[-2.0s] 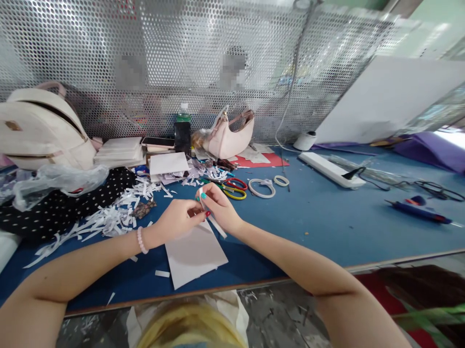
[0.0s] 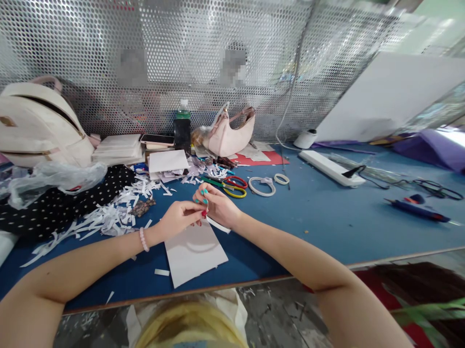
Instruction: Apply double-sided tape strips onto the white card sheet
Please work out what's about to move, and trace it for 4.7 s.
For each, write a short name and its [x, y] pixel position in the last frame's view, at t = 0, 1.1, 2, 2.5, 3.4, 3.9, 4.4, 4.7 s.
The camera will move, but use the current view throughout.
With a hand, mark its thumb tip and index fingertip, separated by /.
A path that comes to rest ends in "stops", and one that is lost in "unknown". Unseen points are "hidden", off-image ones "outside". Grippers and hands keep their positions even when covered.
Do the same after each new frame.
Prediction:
double-sided tape roll: [215, 218] [213, 219] [213, 220] [213, 220] [186, 206] [187, 208] [194, 222] [193, 223]
left hand: [206, 213]/[208, 214] [200, 211]/[200, 212] [201, 213]/[198, 216] [197, 209]/[199, 210] [196, 195]/[194, 198] [196, 199]/[196, 206] [195, 201]/[188, 214] [191, 202]/[184, 216]
right hand: [204, 192]/[203, 193] [201, 192]/[203, 193] [200, 193]/[202, 194] [201, 193]/[203, 194] [200, 189]/[199, 189] [205, 201]/[196, 201] stops

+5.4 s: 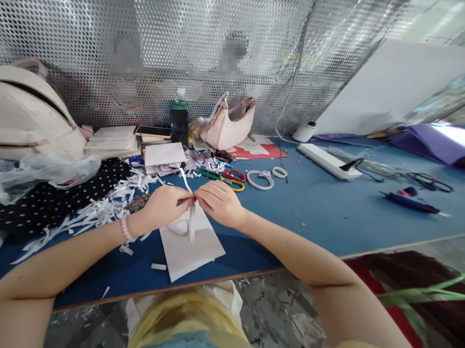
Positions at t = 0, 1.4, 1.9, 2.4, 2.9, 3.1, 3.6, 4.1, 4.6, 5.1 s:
double-sided tape roll: [192, 220] [191, 223] [190, 224] [191, 224] [188, 222] [188, 222] [193, 243] [187, 227] [187, 226] [189, 223]
left hand: [188, 198]/[183, 211] [190, 199]/[186, 214] [187, 199]/[185, 212] [188, 200]/[184, 213] [193, 197]/[195, 208] [193, 198]/[195, 209] [209, 219]/[210, 230] [200, 207]/[203, 203] [200, 211]/[201, 198] [201, 215]/[195, 201]
right hand: [198, 197]/[191, 199] [201, 189]/[194, 192] [198, 196]/[192, 198] [198, 194]/[190, 197] [200, 185]/[202, 191] [203, 186]/[194, 187] [202, 205]/[202, 206] [203, 186]/[204, 186] [208, 178]/[211, 177] [210, 185]/[208, 178]

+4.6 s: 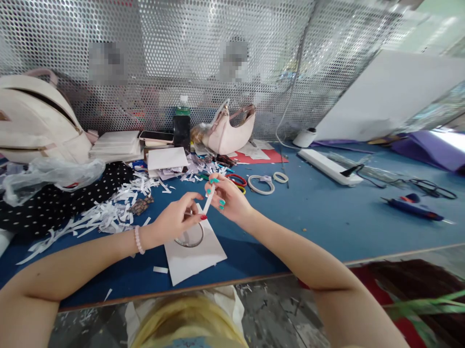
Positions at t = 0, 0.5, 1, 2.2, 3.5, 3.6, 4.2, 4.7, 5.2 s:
double-sided tape roll: [189, 229] [191, 226] [215, 236] [209, 213] hidden hidden [197, 203] [202, 205] [206, 204]
white card sheet: [193, 247] [193, 247] [193, 247] [197, 239] [199, 238] [199, 238] [194, 231] [196, 234] [201, 239]
left hand: [202, 215]/[203, 202] [203, 219]/[197, 205] [207, 228]/[205, 211] [166, 226]/[170, 224] [164, 248]/[175, 239] [165, 247]/[175, 239] [166, 240]/[174, 230] [166, 247]/[175, 230] [162, 241]/[173, 231]
right hand: [210, 182]/[213, 181] [213, 189]/[210, 182] [225, 210]/[231, 211] [180, 214]/[178, 212] [177, 212]/[178, 221] [178, 212]/[178, 221] [177, 200]/[176, 208] [183, 205]/[184, 207] [194, 198]/[194, 200]

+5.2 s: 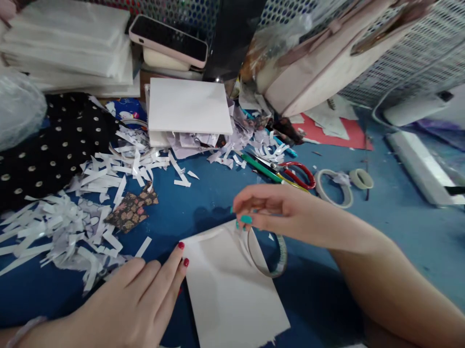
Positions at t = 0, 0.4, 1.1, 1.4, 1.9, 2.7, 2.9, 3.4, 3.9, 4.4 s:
double-sided tape roll: [267, 247] [273, 253] [285, 263] [298, 278] [295, 250] [295, 246] [294, 246] [292, 246] [292, 248] [281, 249]
white card sheet: [233, 288] [235, 285] [235, 282] [235, 281] [234, 280] [233, 280] [233, 280] [233, 278] [232, 279] [238, 297]
left hand: [164, 294]/[184, 270] [164, 296]/[180, 280] [166, 299]/[183, 272] [166, 303]/[183, 271] [165, 301]/[184, 271] [169, 302]/[186, 270] [170, 304]/[187, 272] [171, 303]/[188, 272] [167, 303]/[187, 274] [185, 280]/[198, 259]
right hand: [237, 220]/[231, 217] [233, 234]/[237, 247] [249, 233]/[246, 249] [249, 245]/[251, 263] [241, 223]/[249, 232] [242, 222]/[252, 232] [242, 222]/[252, 231] [241, 220]/[253, 231] [240, 219]/[251, 229] [225, 221]/[244, 225]

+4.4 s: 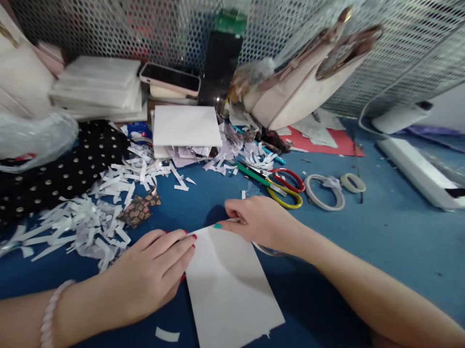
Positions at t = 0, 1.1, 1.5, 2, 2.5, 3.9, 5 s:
double-sided tape roll: [270, 244] [324, 308] [323, 308] [328, 315] [333, 312] hidden outside
white card sheet: [231, 285] [227, 284] [227, 282] [224, 280] [223, 279] [210, 210] [198, 221]
green craft knife: [257, 177] [257, 177] [257, 177] [257, 177] [257, 177] [257, 177] [235, 212]
left hand: [183, 268]/[195, 251] [205, 258]/[196, 260] [202, 257]/[194, 250] [200, 248]/[197, 243] [196, 242]/[198, 235] [149, 221]/[176, 224] [166, 243]/[179, 238]
right hand: [221, 221]/[237, 224] [235, 219]/[229, 219] [237, 216]/[227, 219] [241, 219]/[231, 218] [241, 218]/[240, 220] [264, 242]/[253, 236] [261, 210]/[249, 211]

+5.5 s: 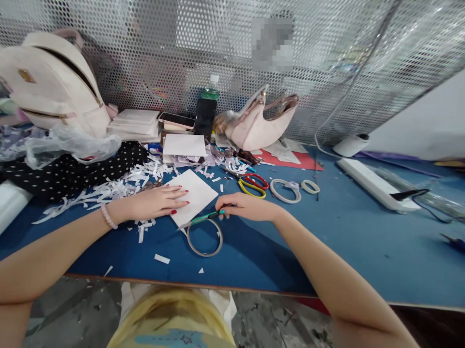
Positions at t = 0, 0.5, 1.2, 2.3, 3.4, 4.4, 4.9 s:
double-sided tape roll: [205, 237] [205, 237] [205, 237] [205, 237] [205, 237] [200, 256] [210, 244]
green craft knife: [206, 217] [199, 216] [192, 232] [194, 221] [203, 215] [232, 181] [232, 181]
left hand: [175, 211]/[189, 206] [172, 211]/[188, 209] [173, 211]/[188, 208] [184, 224]/[190, 202] [183, 224]/[193, 206] [173, 220]/[184, 192] [170, 202]/[180, 198]
right hand: [219, 211]/[218, 217] [208, 213]/[209, 213] [202, 227]/[194, 227] [200, 217]/[206, 218] [210, 211]/[212, 213] [189, 250]/[193, 228] [192, 227]/[191, 227]

